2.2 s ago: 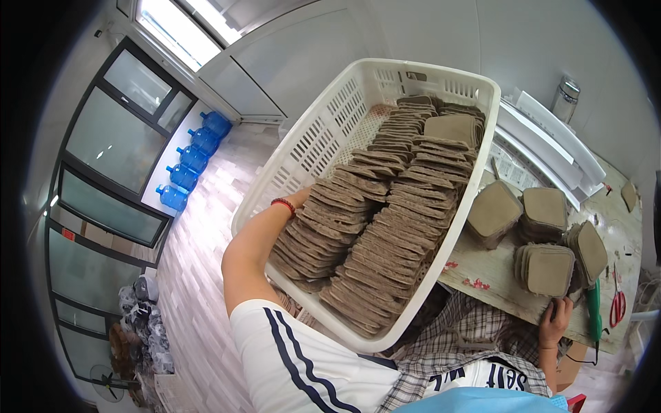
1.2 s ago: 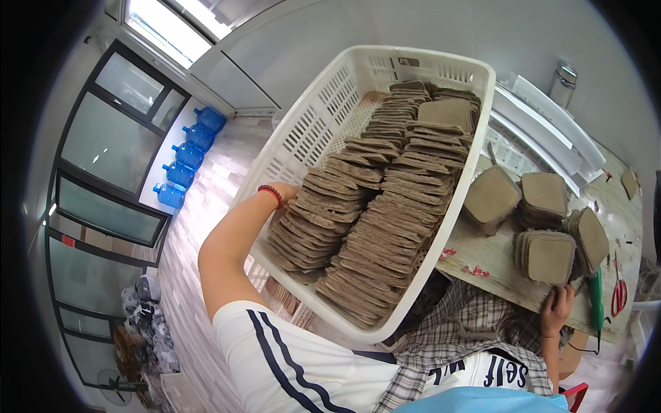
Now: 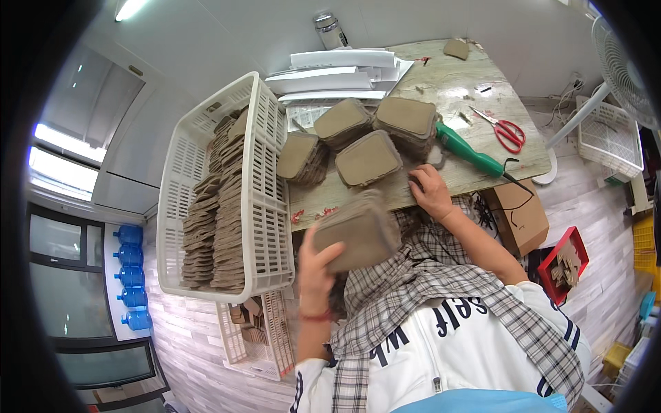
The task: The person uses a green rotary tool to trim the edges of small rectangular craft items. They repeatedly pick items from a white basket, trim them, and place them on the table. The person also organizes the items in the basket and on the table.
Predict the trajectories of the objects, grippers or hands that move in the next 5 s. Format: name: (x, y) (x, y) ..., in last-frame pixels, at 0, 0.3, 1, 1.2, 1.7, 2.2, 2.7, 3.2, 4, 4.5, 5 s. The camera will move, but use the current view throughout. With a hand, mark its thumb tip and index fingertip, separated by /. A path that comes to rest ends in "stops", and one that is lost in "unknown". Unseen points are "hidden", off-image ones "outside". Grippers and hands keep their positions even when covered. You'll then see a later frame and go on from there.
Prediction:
green electric trimming tool: (467, 151) (455, 146) (510, 186) (508, 210) (509, 192) (489, 195) (467, 198) (472, 197) (485, 197) (475, 220) (462, 224)
small stack of brown pads: (357, 235) (424, 205) (448, 169) (453, 168) (455, 153) stops
brown rectangular pad: hidden hidden (447, 165) (453, 165) (455, 153) (420, 142) (392, 140) (408, 151) (420, 180) (414, 210) (415, 234)
left hand: (337, 248)/(326, 221) (414, 203)/(400, 190) (432, 173)/(419, 153) (433, 175)/(426, 151) (448, 159)/(436, 145) (424, 151)/(402, 137) (404, 152)/(382, 138) (420, 164)/(398, 147) (421, 196)/(413, 172) (406, 224)/(407, 196) (404, 243)/(410, 217)
right hand: (416, 183)/(416, 174) (464, 162)/(469, 141) (508, 195)/(509, 192) (506, 222)/(508, 214) (508, 206)/(510, 197) (491, 214)/(493, 199) (475, 221)/(474, 205) (478, 219)/(478, 202) (494, 219)/(491, 202) (485, 242)/(486, 217) (475, 244)/(472, 225)

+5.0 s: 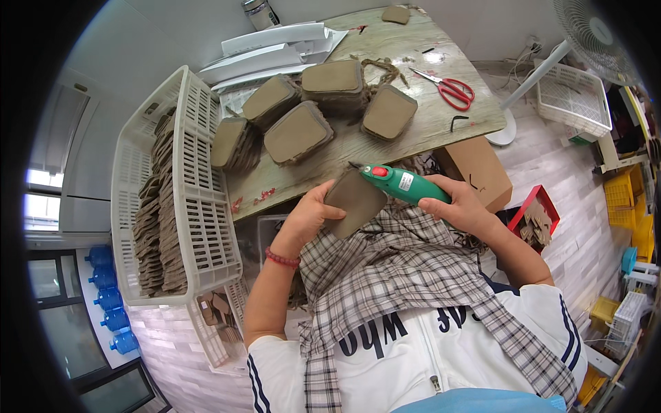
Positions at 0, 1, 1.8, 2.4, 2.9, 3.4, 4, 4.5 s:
green electric trimming tool: (405, 185) (397, 206) (407, 179) (406, 181) (399, 159) (405, 155) (412, 147) (424, 173)
brown rectangular pad: (353, 201) (338, 217) (274, 181) stops
brown rectangular pad: (297, 131) (297, 131) (297, 131) (301, 122) (296, 112) (329, 108) (358, 132) (357, 160)
left hand: (346, 213)/(349, 185) (333, 207)/(333, 198) (260, 184)/(243, 174) (294, 151)/(276, 139) (310, 130)/(287, 118) (342, 133)/(316, 118) (363, 162)/(344, 139) (340, 189)/(339, 154)
right hand: (421, 205)/(417, 186) (416, 224)/(410, 198) (420, 198)/(417, 182) (418, 200)/(418, 183) (410, 183)/(411, 166) (414, 178)/(415, 160) (424, 171)/(423, 153) (438, 196)/(437, 165)

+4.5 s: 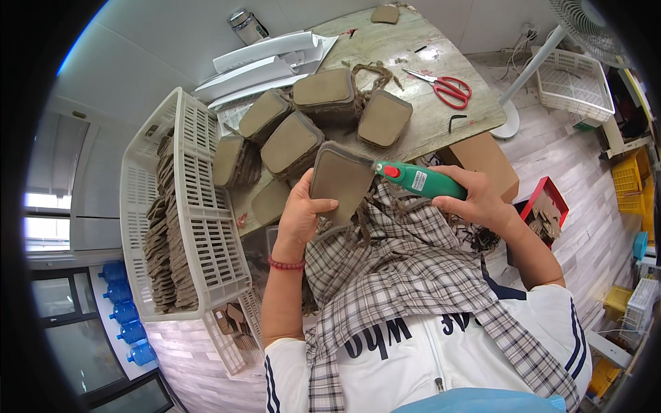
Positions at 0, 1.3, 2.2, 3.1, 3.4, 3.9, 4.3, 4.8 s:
green electric trimming tool: (419, 181) (404, 200) (398, 182) (401, 183) (395, 174) (389, 168) (392, 157) (408, 161)
brown rectangular pad: (341, 183) (326, 210) (271, 211) (265, 206) stops
brown rectangular pad: (290, 142) (290, 142) (290, 142) (282, 145) (247, 145) (289, 135) (321, 139) (330, 166)
left hand: (338, 202)/(334, 167) (318, 200)/(316, 195) (265, 208)/(263, 201) (285, 161)/(268, 150) (277, 154)/(263, 147) (314, 144)/(297, 136) (340, 152)/(324, 140) (339, 180)/(326, 159)
right hand: (435, 204)/(433, 171) (423, 217)/(417, 192) (412, 200)/(407, 184) (413, 200)/(411, 186) (406, 195)/(406, 177) (400, 192)/(402, 172) (402, 181)/(405, 161) (424, 184)/(422, 164)

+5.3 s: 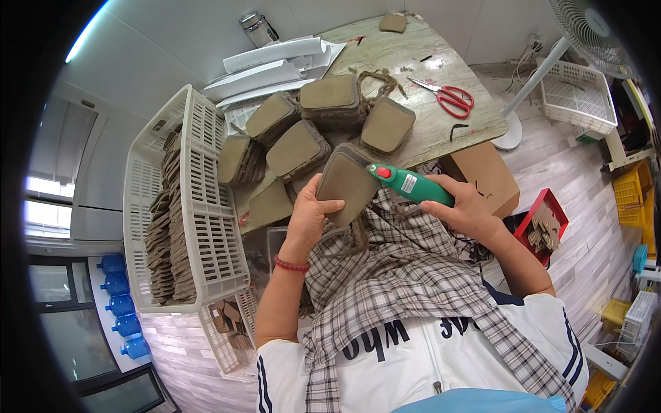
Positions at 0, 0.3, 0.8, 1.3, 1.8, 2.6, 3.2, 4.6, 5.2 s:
green electric trimming tool: (410, 185) (406, 183) (407, 194) (403, 205) (378, 206) (404, 194) (388, 179) (412, 184) (399, 195)
brown rectangular pad: (347, 185) (357, 197) (325, 205) (336, 217) (341, 238) (264, 205) stops
brown rectangular pad: (295, 149) (295, 149) (295, 149) (295, 149) (295, 149) (297, 149) (281, 153) (333, 192) (350, 214)
left hand: (344, 203)/(339, 173) (349, 212)/(347, 183) (314, 197)/(311, 189) (328, 204)/(327, 197) (341, 222)/(342, 214) (292, 168)/(275, 143) (296, 158)/(277, 149) (331, 194)/(335, 178) (352, 212)/(356, 202)
right hand: (423, 208)/(425, 181) (421, 203)/(420, 187) (424, 210)/(417, 199) (423, 223)/(417, 198) (398, 220)/(390, 197) (414, 210)/(414, 196) (399, 199)/(401, 180) (427, 205)/(425, 180) (415, 216)/(414, 190)

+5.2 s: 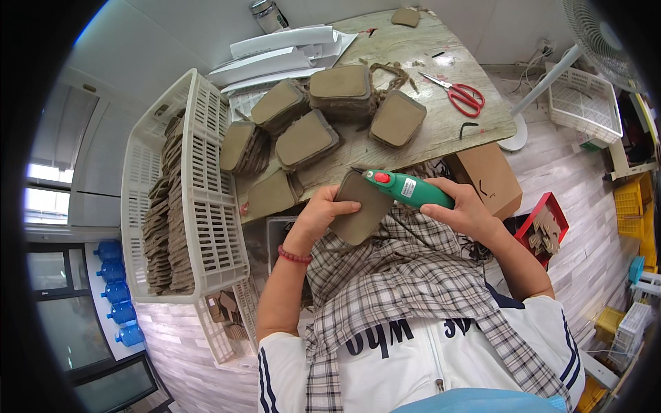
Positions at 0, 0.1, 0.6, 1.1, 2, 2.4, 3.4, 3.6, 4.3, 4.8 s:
green electric trimming tool: (408, 190) (409, 191) (415, 203) (405, 217) (420, 238) (395, 227) (415, 193) (415, 190) (404, 176) (408, 175)
brown rectangular pad: (358, 208) (359, 211) (335, 218) (349, 240) (360, 259) (359, 251) (271, 196) stops
brown rectangular pad: (306, 138) (306, 138) (306, 138) (306, 138) (306, 138) (306, 138) (306, 138) (313, 133) (296, 132) (331, 122)
left hand: (359, 205)/(363, 196) (357, 210)/(362, 201) (340, 211)/(334, 205) (356, 234)/(353, 216) (347, 253)/(352, 246) (348, 244)/(351, 238) (301, 159)/(287, 127) (302, 156)/(289, 140) (298, 150)/(285, 144) (339, 145)/(312, 132)
right hand: (424, 212)/(423, 186) (426, 212)/(423, 189) (434, 219)/(427, 194) (425, 232)/(419, 207) (440, 253)/(431, 225) (417, 242)/(407, 212) (427, 212)/(426, 196) (427, 209)/(427, 192) (414, 197)/(416, 180) (417, 197)/(419, 179)

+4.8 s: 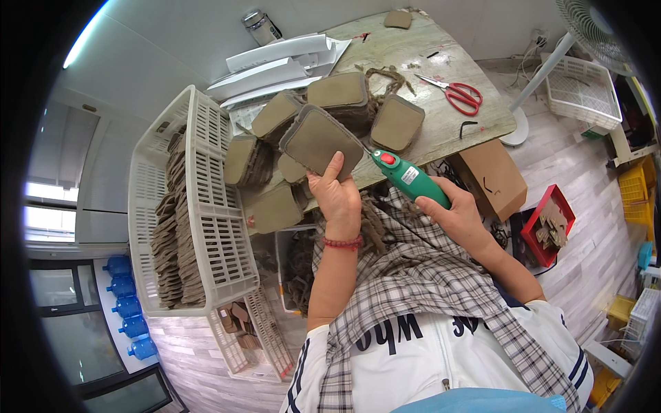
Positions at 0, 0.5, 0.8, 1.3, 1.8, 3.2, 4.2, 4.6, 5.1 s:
green electric trimming tool: (410, 180) (409, 171) (413, 166) (432, 189) (414, 198) (404, 219) (384, 215) (385, 192) (380, 206)
brown rectangular pad: (321, 144) (343, 150) (357, 163) (356, 191) (366, 212) (360, 236) (330, 231) (306, 225) (295, 221)
left hand: (340, 154)/(313, 142) (363, 165)/(338, 149) (375, 182)/(353, 160) (354, 209)/(348, 172) (362, 229)/(362, 193) (355, 230)/(355, 220) (327, 220)/(325, 214) (299, 216)/(298, 208) (290, 212)/(288, 204)
right hand: (420, 201)/(421, 183) (418, 195)/(420, 177) (423, 189)/(424, 171) (446, 210)/(445, 185) (429, 220)/(429, 195) (422, 234)/(416, 214) (401, 234)/(397, 206) (400, 208)/(398, 190) (398, 226)/(396, 192)

